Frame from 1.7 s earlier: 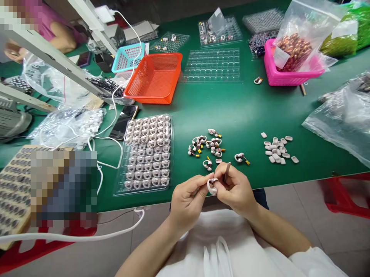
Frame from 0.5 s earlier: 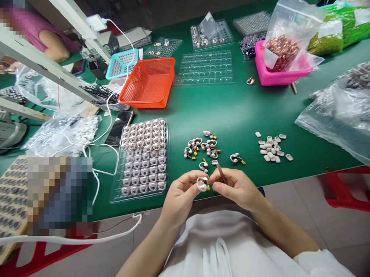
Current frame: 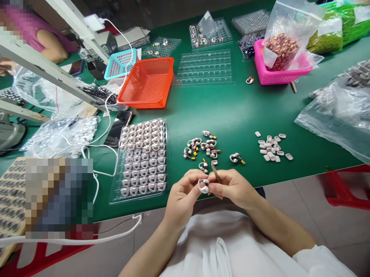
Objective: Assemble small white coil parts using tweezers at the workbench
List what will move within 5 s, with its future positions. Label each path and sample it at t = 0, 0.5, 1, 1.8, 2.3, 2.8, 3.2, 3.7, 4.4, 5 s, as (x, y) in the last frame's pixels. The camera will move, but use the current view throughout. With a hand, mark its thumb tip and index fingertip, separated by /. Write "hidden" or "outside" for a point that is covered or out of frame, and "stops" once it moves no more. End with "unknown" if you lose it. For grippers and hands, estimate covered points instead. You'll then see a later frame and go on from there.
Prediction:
metal tweezers: (217, 176) (222, 176) (222, 177) (216, 174) (219, 182) (225, 171) (222, 168) (222, 172) (219, 183) (218, 210)
white coil-shaped earbud part: (203, 185) (203, 185) (206, 189) (206, 192) (206, 194) (214, 187) (213, 184) (209, 186) (205, 186) (204, 187)
left hand: (205, 184)/(206, 179) (202, 185)/(202, 176) (204, 187)/(206, 181) (205, 190)/(208, 186) (204, 194)/(204, 186) (209, 193)/(211, 185) (208, 187)/(211, 182) (205, 186)/(209, 183) (205, 186)/(206, 180) (205, 184)/(204, 178)
right hand: (206, 186)/(207, 190) (209, 184)/(209, 188) (209, 186)/(212, 190) (207, 188)/(210, 183) (209, 194)/(211, 191) (212, 185)/(214, 185) (210, 182)/(213, 180) (209, 182)/(210, 181) (211, 186)/(208, 182) (212, 190)/(203, 187)

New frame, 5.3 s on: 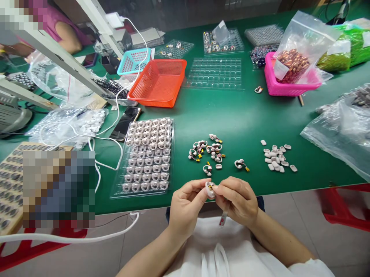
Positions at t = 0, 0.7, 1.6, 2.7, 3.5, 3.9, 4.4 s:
metal tweezers: (224, 216) (217, 217) (278, 141) (227, 189) (230, 186) (229, 188) (231, 185)
white coil-shaped earbud part: (210, 190) (210, 189) (216, 182) (208, 185) (210, 191) (211, 192) (213, 192)
left hand: (210, 188)/(209, 181) (212, 187)/(212, 185) (216, 180)/(218, 182) (209, 182)/(211, 180) (213, 187)/(212, 185) (211, 188)/(213, 184) (210, 190)/(214, 184)
right hand: (217, 192)/(211, 190) (218, 199)/(211, 193) (278, 145)/(273, 145) (221, 194)/(217, 195) (220, 190)/(217, 189) (219, 192)/(216, 188) (217, 191)/(214, 187)

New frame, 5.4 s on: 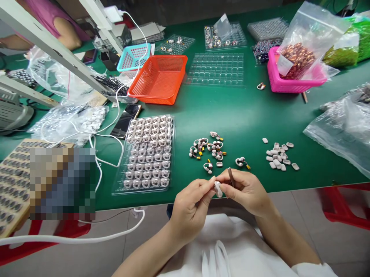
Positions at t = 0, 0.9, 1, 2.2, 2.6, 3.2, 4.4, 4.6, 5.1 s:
metal tweezers: (232, 178) (228, 193) (224, 195) hidden hidden (200, 192) (252, 156) (237, 157) (243, 160)
white coil-shaped earbud part: (218, 189) (215, 198) (214, 203) hidden hidden (196, 191) hidden hidden hidden
white coil-shaped earbud part: (242, 162) (242, 162) (242, 162) (242, 162) (242, 162) (242, 162) (242, 162) (242, 163) (232, 167)
left hand: (211, 193)/(221, 179) (214, 194)/(216, 186) (217, 198)/(214, 182) unknown
right hand: (220, 185)/(214, 184) (218, 196)/(215, 195) (217, 201)/(210, 196) unknown

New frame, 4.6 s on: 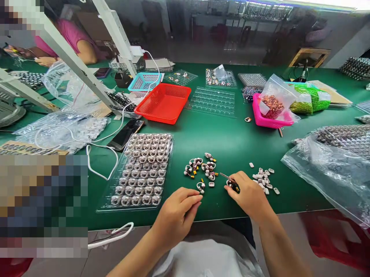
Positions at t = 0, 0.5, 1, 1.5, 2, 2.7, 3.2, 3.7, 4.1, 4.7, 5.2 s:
metal tweezers: (228, 178) (233, 181) (222, 189) (217, 211) (215, 209) (224, 198) (227, 186) (226, 198) (223, 201) (221, 198) (221, 204)
white coil-shaped earbud part: (232, 185) (223, 188) (209, 196) (203, 206) (205, 211) (210, 209) (213, 196) (212, 199) (210, 202) stops
left hand: (198, 203)/(205, 201) (208, 202)/(211, 189) (206, 207)/(206, 196) (202, 211)/(207, 203) (204, 217)/(210, 208) (210, 216)/(218, 205) (211, 204)/(212, 191) (209, 201)/(207, 199) (208, 202)/(209, 199) (211, 202)/(210, 199) (210, 206)/(211, 205)
right hand: (228, 185)/(229, 183) (227, 184)/(223, 183) (213, 194)/(210, 194) (210, 210)/(204, 208) (210, 213)/(208, 214) (214, 207)/(215, 211) (219, 191)/(218, 196) (217, 206)/(213, 194) (218, 204)/(214, 200) (214, 201)/(212, 203) (216, 205)/(210, 202)

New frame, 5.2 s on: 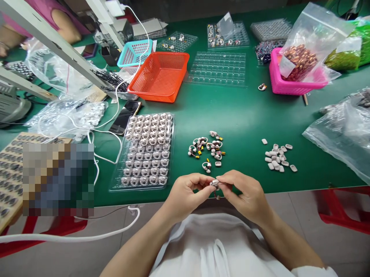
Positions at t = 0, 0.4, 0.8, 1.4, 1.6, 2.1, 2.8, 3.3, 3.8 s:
white coil-shaped earbud part: (214, 184) (214, 183) (214, 183) (213, 182) (213, 183) (214, 183) (216, 184) (215, 185) (211, 191)
left hand: (215, 187)/(217, 185) (215, 186)/(217, 182) (212, 184)/(214, 181) (212, 182)/(212, 178) (214, 183)/(212, 179) (214, 185)/(214, 181) (216, 187)/(218, 184) (214, 187)/(217, 184) (215, 192)/(212, 185)
right hand: (223, 186)/(216, 182) (222, 185)/(217, 183) (219, 184)/(216, 183) (221, 184)/(217, 182) (221, 184)/(217, 181) (219, 187)/(215, 184) (218, 185)/(217, 185) (218, 187)/(216, 185) (218, 192)/(212, 192)

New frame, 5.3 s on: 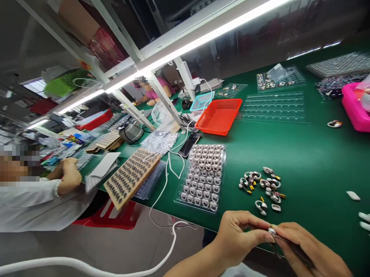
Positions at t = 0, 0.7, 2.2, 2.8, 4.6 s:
metal tweezers: (296, 251) (294, 232) (292, 243) (290, 254) (297, 239)
white coil-shaped earbud part: (272, 232) (277, 233) (272, 233) (272, 249) (275, 235)
left hand: (278, 239)/(271, 227) (275, 234)/(278, 234) (271, 233)/(276, 235) (277, 248)/(271, 244) (274, 232)/(280, 231)
right hand: (276, 244)/(272, 233) (281, 236)/(276, 232) (279, 238)/(272, 233) (280, 252)/(274, 251) (280, 239)/(277, 235)

